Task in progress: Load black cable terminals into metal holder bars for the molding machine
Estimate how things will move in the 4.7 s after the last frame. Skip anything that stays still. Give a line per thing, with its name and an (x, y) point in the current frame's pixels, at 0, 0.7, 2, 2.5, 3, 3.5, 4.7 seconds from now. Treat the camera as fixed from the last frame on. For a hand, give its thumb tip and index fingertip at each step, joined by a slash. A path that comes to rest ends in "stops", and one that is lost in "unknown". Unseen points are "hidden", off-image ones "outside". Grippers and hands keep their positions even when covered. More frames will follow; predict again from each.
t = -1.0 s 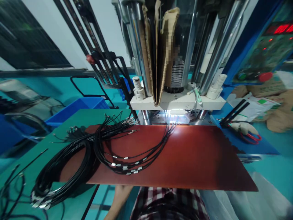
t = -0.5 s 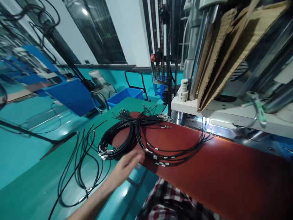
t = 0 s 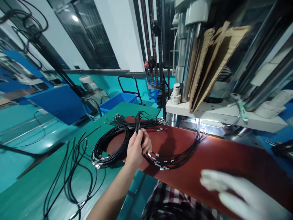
bunch of black cables with white labels: (161, 163) (205, 205) (199, 195) (192, 199) (190, 199) (195, 198) (192, 196)
left hand: (143, 131)/(147, 134) outside (232, 157)/(233, 161) (233, 166)/(224, 161) (231, 160)/(226, 152) (231, 160)/(226, 160) (194, 132)/(195, 131)
right hand: (218, 191)/(202, 169) outside/(286, 164) (239, 177)/(248, 185) (218, 169)/(224, 162) (231, 171)/(230, 154) (236, 166)/(232, 162) (217, 155)/(212, 153)

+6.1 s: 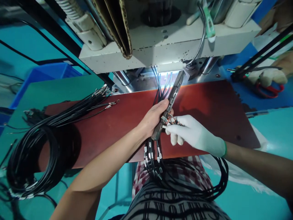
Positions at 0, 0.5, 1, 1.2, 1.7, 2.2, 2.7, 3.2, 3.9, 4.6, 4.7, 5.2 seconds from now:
slotted metal holder bar: (168, 105) (169, 103) (169, 104) (169, 104) (172, 101) (174, 106) (175, 108) (174, 108) (173, 108) (178, 108) (176, 109) (175, 109)
left hand: (171, 97)/(170, 112) (170, 101)/(167, 111) (171, 100)/(168, 113) (169, 100)/(169, 114) (174, 104)/(167, 115) (175, 107)/(169, 118) (176, 108)/(171, 119) (176, 107)/(168, 117) (175, 107)/(170, 117) (179, 112)/(169, 120) (178, 111)/(169, 120) (177, 109)/(169, 118)
right hand: (167, 128)/(169, 137) (165, 127)/(170, 134) (169, 122)/(173, 129) (169, 123)/(171, 127) (168, 125)/(175, 130) (192, 127)/(193, 124) (177, 123)/(184, 128) (173, 124)/(180, 129) (181, 119)/(175, 118) (173, 121)/(182, 128) (173, 121)/(180, 127) (186, 111)/(182, 123)

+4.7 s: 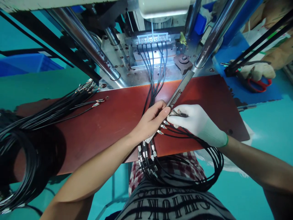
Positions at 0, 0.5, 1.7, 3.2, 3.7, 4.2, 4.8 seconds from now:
slotted metal holder bar: (171, 105) (169, 105) (171, 109) (173, 113) (169, 108) (167, 107) (168, 109)
left hand: (173, 107)/(163, 117) (172, 105)/(163, 115) (174, 111)/(164, 118) (176, 113)/(165, 120) (171, 108)/(168, 113) (170, 105)/(165, 115) (172, 109)/(162, 117)
right hand: (168, 118)/(175, 124) (181, 107)/(177, 119) (198, 107)/(187, 109) (233, 97)/(210, 101) (227, 116)/(229, 102) (191, 106)/(191, 106) (185, 104)/(187, 113)

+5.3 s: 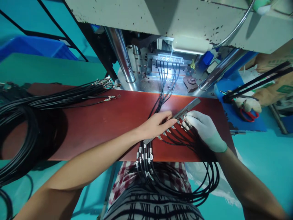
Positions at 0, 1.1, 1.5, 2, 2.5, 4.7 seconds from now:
bunch of black cables with white labels: (147, 171) (146, 173) (146, 173) (146, 172) (145, 160) (100, 159)
slotted metal holder bar: (173, 119) (174, 120) (174, 120) (174, 120) (188, 110) (177, 107)
slotted metal holder bar: (168, 62) (168, 62) (168, 62) (168, 62) (168, 62) (156, 93)
left hand: (177, 120)/(167, 124) (178, 119)/(168, 125) (178, 119)/(168, 125) (178, 119)/(169, 125) (165, 81)/(164, 85) (85, 79)/(67, 68)
right hand: (188, 117)/(186, 123) (169, 137)/(172, 138) (163, 140)/(169, 145) (180, 126)/(177, 122) (207, 111)/(202, 108) (156, 95)/(159, 93)

